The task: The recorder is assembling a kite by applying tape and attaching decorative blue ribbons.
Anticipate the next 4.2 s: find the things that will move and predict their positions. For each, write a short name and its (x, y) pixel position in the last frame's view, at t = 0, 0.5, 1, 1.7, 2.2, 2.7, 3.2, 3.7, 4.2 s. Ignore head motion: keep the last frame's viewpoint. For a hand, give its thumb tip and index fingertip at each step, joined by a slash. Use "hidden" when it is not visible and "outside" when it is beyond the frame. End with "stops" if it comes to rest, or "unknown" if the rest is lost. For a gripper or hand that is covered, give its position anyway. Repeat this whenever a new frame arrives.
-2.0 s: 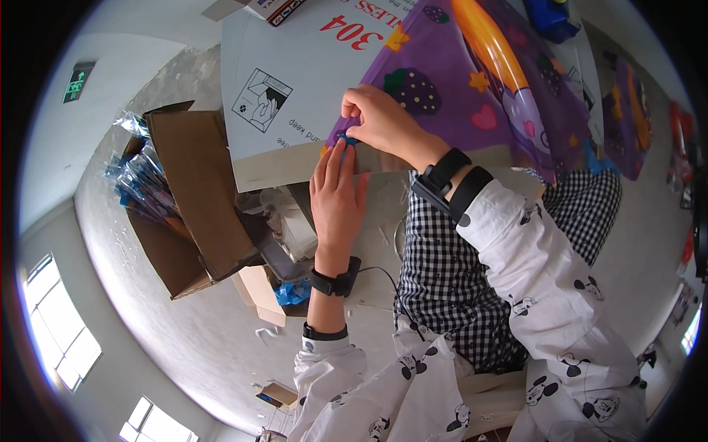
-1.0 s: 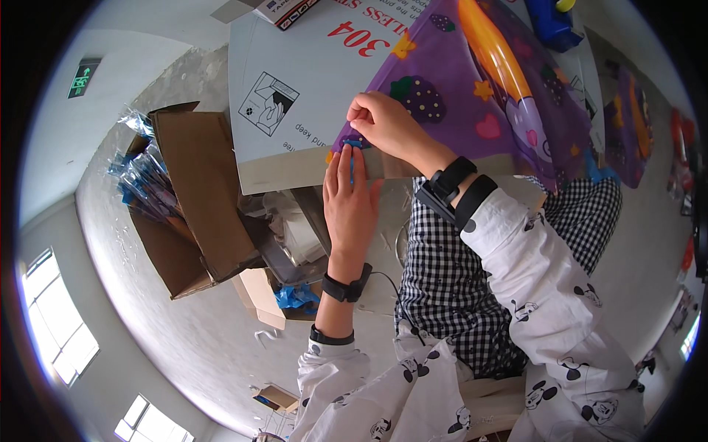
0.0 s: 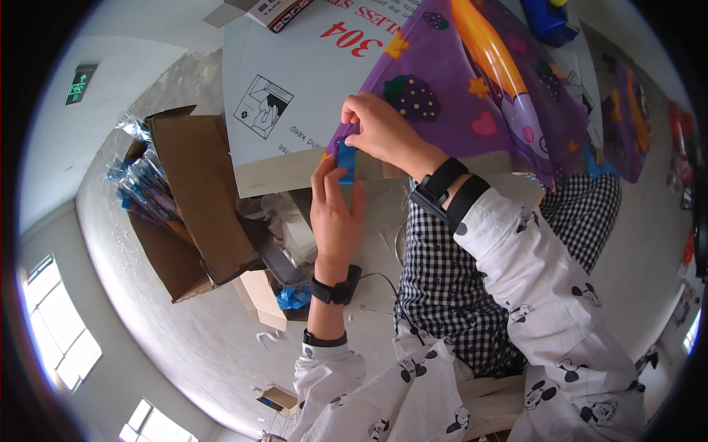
left hand: (357, 183)/(346, 164) (368, 177)/(351, 150) (365, 176)/(352, 151) (358, 176)/(345, 153) (359, 176)/(346, 154) (359, 176)/(346, 153) (360, 177)/(346, 153) (363, 176)/(349, 152) (368, 173)/(354, 149)
right hand: (351, 136)/(351, 120) (352, 134)/(353, 119) (488, 24)/(482, 9) (555, 8)/(552, 13) (565, 19)/(568, 26) (565, 31)/(563, 33) (567, 38)/(563, 39) (554, 43)/(550, 43) (364, 144)/(342, 133)

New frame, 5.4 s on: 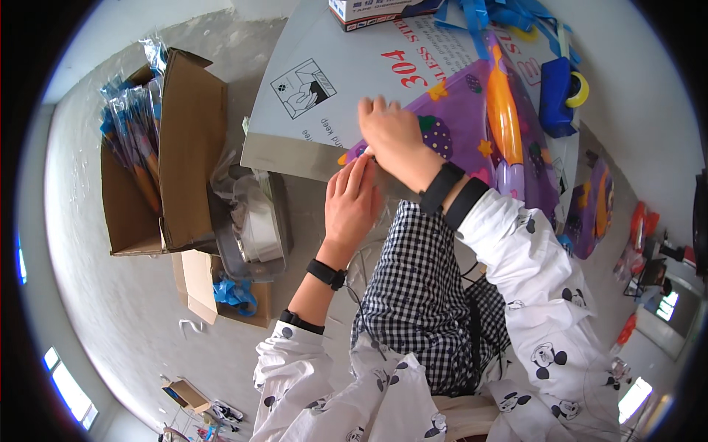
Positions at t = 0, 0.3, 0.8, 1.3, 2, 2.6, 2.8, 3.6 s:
purple cartoon kite: (487, 135) (487, 135) (487, 135) (485, 147) (458, 119) (493, 113) (477, 112) (460, 108)
left hand: (376, 188)/(371, 165) (373, 186)/(371, 162) (370, 190)/(359, 147) (362, 169)/(355, 135) (403, 158)/(385, 116) (514, 128)/(511, 109) (493, 108)/(491, 91) (458, 120)/(454, 97)
right hand: (373, 129)/(373, 111) (440, 130)/(452, 114) (490, 291)/(501, 280) (529, 237)/(544, 231) (499, 203)/(519, 182) (540, 198)/(546, 188) (576, 195)/(581, 187) (563, 74)/(566, 70)

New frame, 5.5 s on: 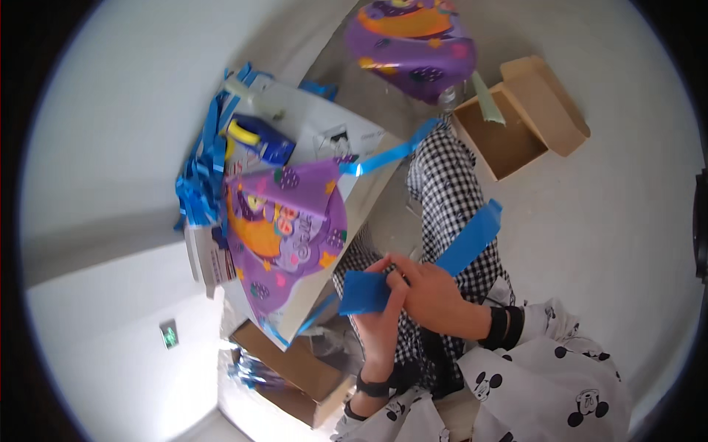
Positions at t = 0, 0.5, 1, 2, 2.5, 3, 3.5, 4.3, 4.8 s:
wide blue ribbon: (371, 292) (330, 308) (292, 307) (301, 316) (287, 289) (338, 293) (337, 294) (334, 301) (331, 302)
left hand: (395, 282)/(381, 263) (337, 305)/(340, 295) (314, 311)/(315, 309) (306, 313)/(305, 309) (281, 323)/(282, 320) (364, 317)/(356, 317) (342, 312)/(338, 309) (335, 325)/(337, 317) (329, 325)/(337, 317)
right hand: (399, 292)/(393, 275) (361, 317)/(370, 303) (325, 316)/(332, 308) (351, 281)/(348, 275) (406, 239)/(391, 246) (339, 313)/(349, 294) (344, 321)/(352, 306) (350, 314)/(334, 315) (347, 322)/(334, 319)

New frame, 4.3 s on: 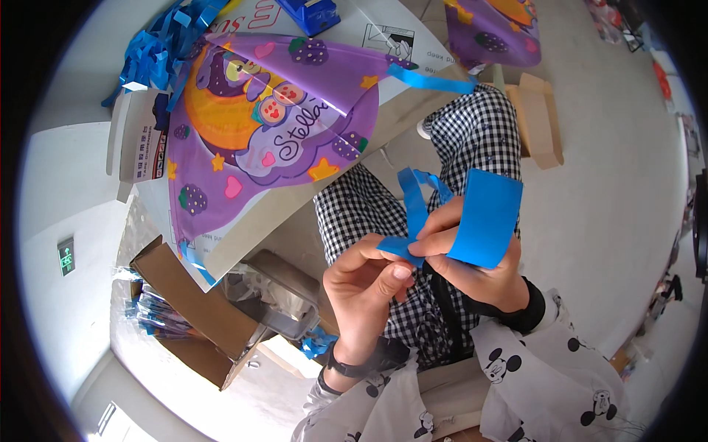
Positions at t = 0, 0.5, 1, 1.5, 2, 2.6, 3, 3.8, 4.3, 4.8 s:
wide blue ribbon: (470, 221) (465, 223) (468, 223) (461, 221) (457, 223) (468, 213) (442, 249) (480, 284) (454, 224) (391, 257)
left hand: (404, 267)/(400, 253) (395, 266)/(395, 254) (396, 266)/(394, 261) (394, 271)/(394, 268) (384, 263)/(388, 259) (384, 253)/(369, 241) (420, 293)/(410, 282) (376, 218)/(444, 188) (352, 224)/(383, 197) (378, 259)/(379, 250)
right hand: (425, 252)/(420, 248) (423, 263)/(417, 255) (416, 278)/(415, 254) (416, 285)/(417, 261) (409, 285)/(409, 257) (426, 247)/(424, 238) (465, 198)/(414, 205) (582, 226)/(580, 238) (566, 210)/(568, 203) (388, 291)/(369, 263)

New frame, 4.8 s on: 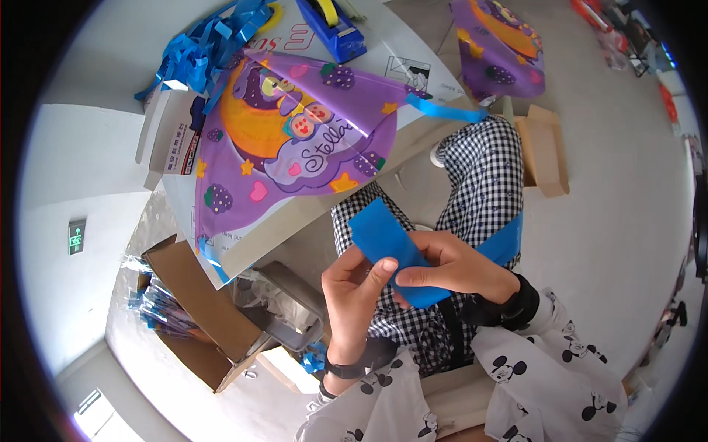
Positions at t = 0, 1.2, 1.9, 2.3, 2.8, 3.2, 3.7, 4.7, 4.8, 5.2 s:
wide blue ribbon: (400, 254) (441, 230) (436, 234) (432, 233) (430, 233) (430, 235) (433, 238) (457, 232) (454, 262) (463, 251)
left hand: (390, 254)/(391, 248) (398, 259)/(383, 260) (419, 279)/(410, 260) (417, 279)/(410, 263) (415, 274)/(409, 262) (409, 256)/(393, 247) (421, 271)/(411, 260) (369, 247)/(455, 220) (350, 224)/(419, 193) (304, 221)/(330, 213)
right hand: (396, 282)/(381, 261) (470, 194)/(453, 194) (434, 262)/(428, 255) (432, 268)/(424, 255) (433, 270)/(425, 257) (431, 263)/(427, 247) (431, 255)/(400, 242) (535, 212)/(508, 231) (555, 213)/(536, 233) (569, 198)/(563, 195)

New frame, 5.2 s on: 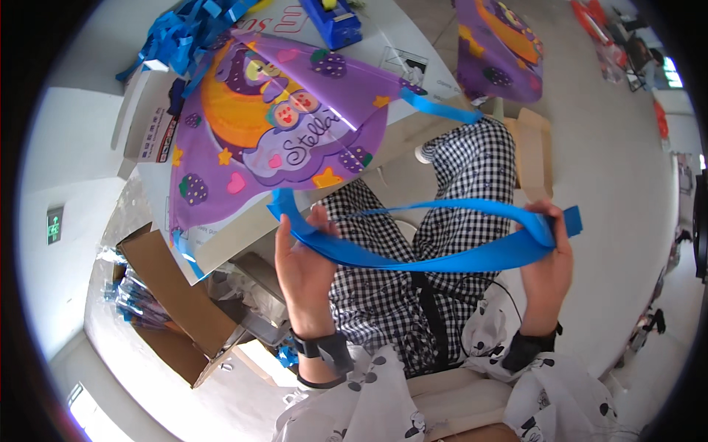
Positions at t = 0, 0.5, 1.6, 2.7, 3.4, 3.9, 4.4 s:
wide blue ribbon: (454, 261) (466, 235) (450, 230) (479, 174) (467, 171) (458, 174) (447, 168)
wide blue ribbon: hidden hidden hidden (290, 141) (346, 181) outside outside
left hand: (283, 219)/(311, 211) (426, 258)/(463, 241) (297, 227)/(311, 199) (335, 150)/(334, 136) (378, 189)/(368, 181) outside (301, 102)/(308, 100)
right hand: (564, 213)/(560, 211) (523, 212)/(499, 174) (553, 201)/(543, 187) (471, 192)/(473, 194) (452, 183)/(451, 176) (452, 179)/(461, 182) (436, 174)/(438, 178)

